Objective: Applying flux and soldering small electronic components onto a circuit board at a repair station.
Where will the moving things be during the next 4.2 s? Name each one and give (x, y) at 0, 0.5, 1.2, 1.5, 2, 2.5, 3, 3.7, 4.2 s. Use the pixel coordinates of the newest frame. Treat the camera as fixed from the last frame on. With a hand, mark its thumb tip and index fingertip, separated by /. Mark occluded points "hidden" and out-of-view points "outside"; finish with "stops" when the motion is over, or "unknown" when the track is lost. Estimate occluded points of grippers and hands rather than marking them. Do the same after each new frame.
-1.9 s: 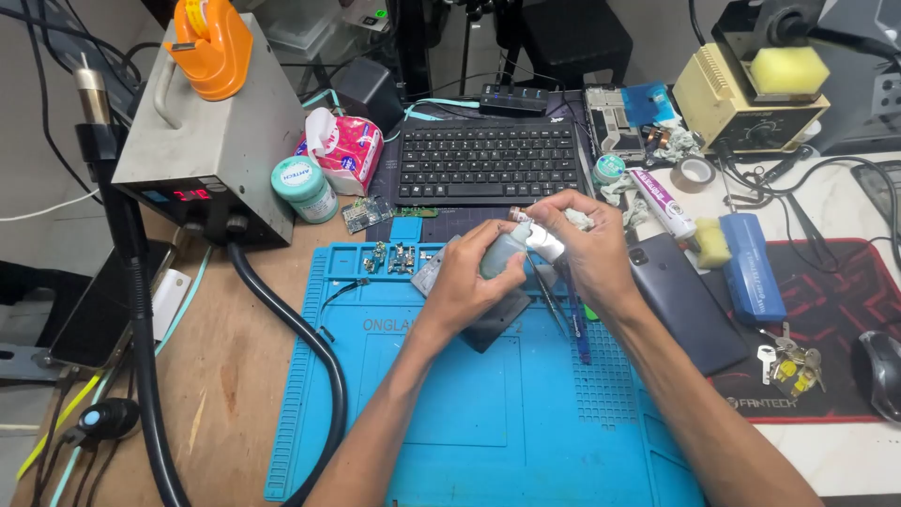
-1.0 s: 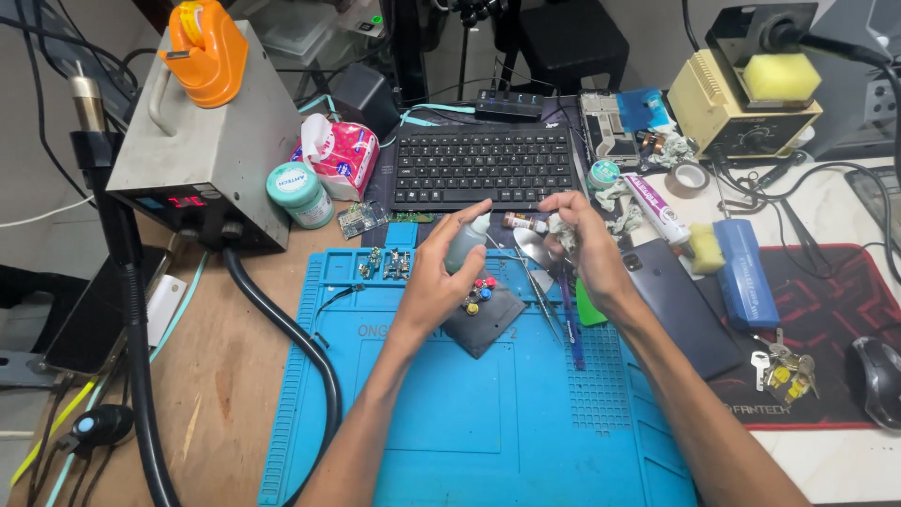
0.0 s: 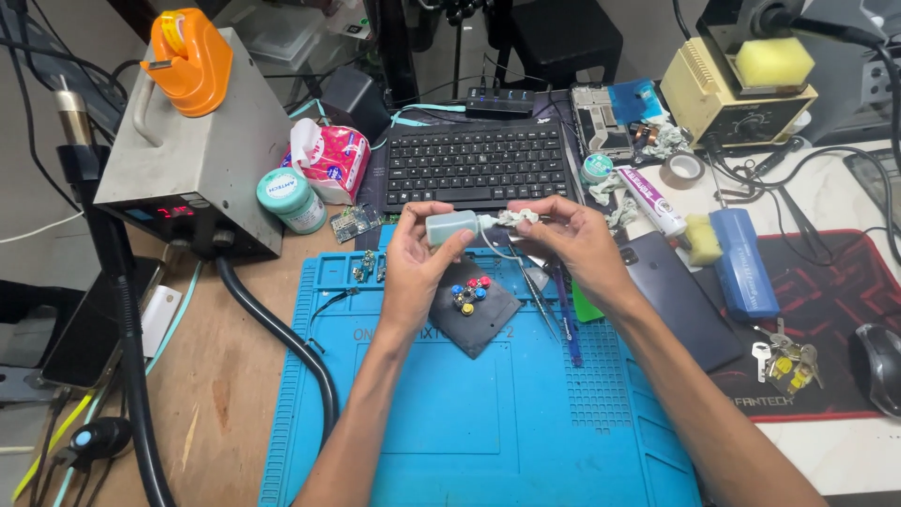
small translucent squeeze bottle: (453, 227) (446, 223) (449, 225) (449, 226) (447, 226) (443, 227) (436, 212) (443, 222) (443, 222)
crumpled white tissue wad: (517, 218) (506, 236) (506, 237) (505, 237) (506, 237) (510, 231) (506, 236) (494, 257) (463, 299)
dark gray board holder with colored pegs: (473, 303) (473, 303) (473, 303) (473, 303) (473, 303) (473, 303) (473, 303) (473, 303) (445, 300)
left hand: (472, 232)/(452, 209) (466, 224)/(442, 182) (468, 229)/(447, 181) (468, 229)/(449, 182) (467, 230)/(448, 185) (463, 232)/(436, 209) (447, 218)/(426, 194) (420, 262)/(418, 206) (471, 350)/(423, 272)
right hand: (514, 227)/(513, 205) (502, 245)/(509, 203) (507, 245)/(509, 204) (511, 245)/(510, 204) (512, 243)/(512, 203) (512, 236)/(512, 214) (504, 242)/(501, 220) (502, 262)/(493, 245) (484, 301)/(473, 298)

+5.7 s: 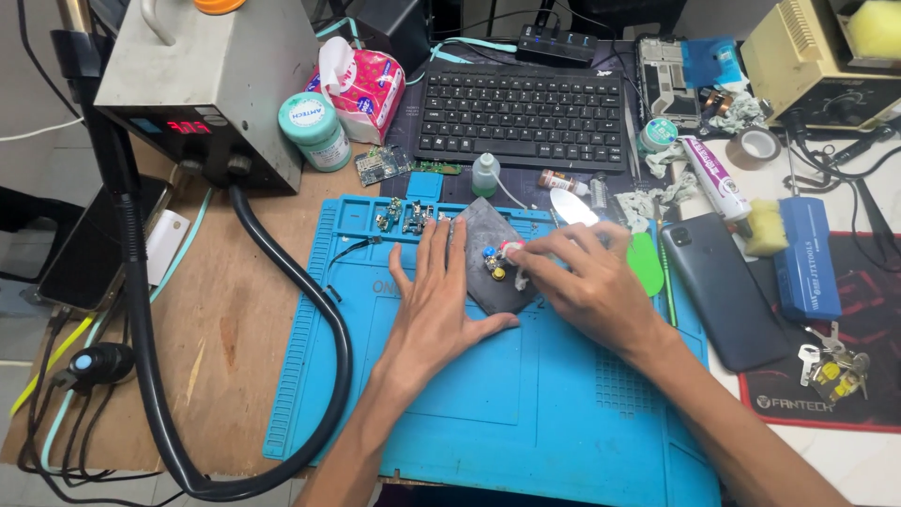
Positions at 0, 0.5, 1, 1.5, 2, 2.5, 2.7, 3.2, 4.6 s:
crumpled white tissue wad: (517, 262) (504, 259) (532, 241) (512, 242) (503, 239) (488, 256) (492, 266) (491, 258) (509, 252)
right hand: (527, 264)/(518, 262) (516, 267)/(510, 263) (548, 245)/(542, 240) (529, 253)/(522, 251) (508, 245)/(503, 244) (497, 266)/(490, 266) (504, 277)/(503, 280) (507, 269)/(500, 273) (524, 265)/(520, 267)

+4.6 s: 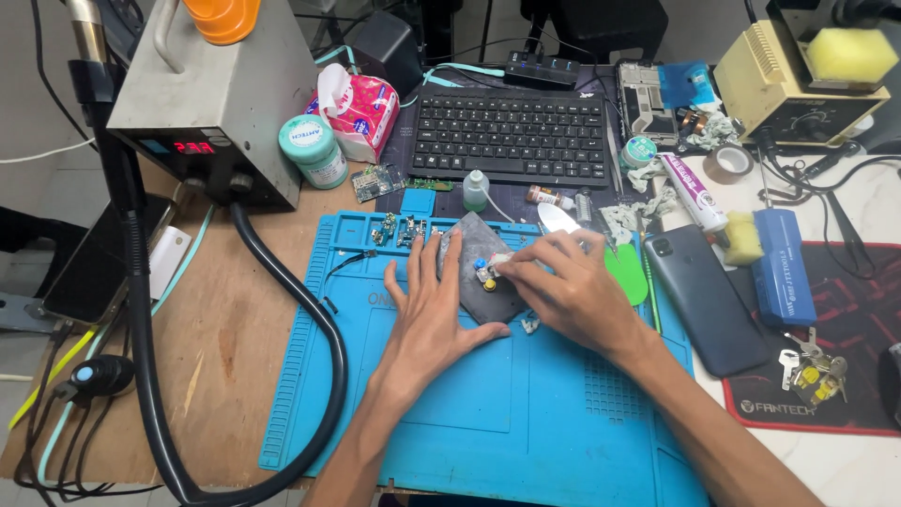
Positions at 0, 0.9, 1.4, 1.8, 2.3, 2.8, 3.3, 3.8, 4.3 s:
crumpled white tissue wad: (498, 263) (489, 268) (485, 268) (551, 293) (553, 303) (556, 313) stops
left hand: (509, 336)/(459, 234) (509, 335)/(460, 233) (508, 334)/(460, 232) (510, 334)/(461, 232) (510, 337)/(460, 234) (510, 335)/(461, 235) (505, 314)/(463, 236) (493, 296)/(467, 250) (492, 293)/(470, 256)
right hand: (512, 275)/(508, 277) (507, 280)/(502, 279) (497, 283)/(493, 280) (524, 288)/(525, 269) (501, 276)/(498, 259) (505, 278)/(494, 254) (501, 277)/(497, 259) stops

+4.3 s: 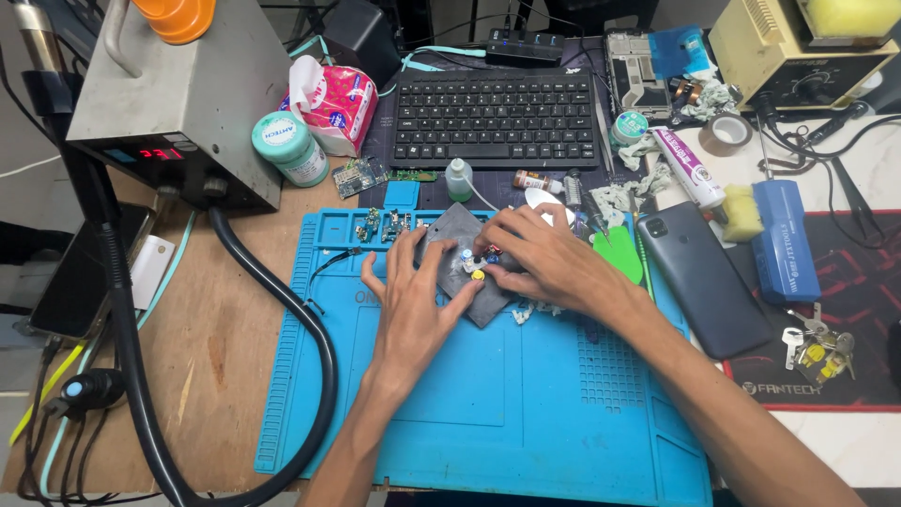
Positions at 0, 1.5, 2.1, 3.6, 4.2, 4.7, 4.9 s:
right hand: (485, 270)/(487, 252) (491, 267)/(490, 243) (487, 266)/(489, 247) (492, 265)/(482, 232) (492, 269)/(480, 245) stops

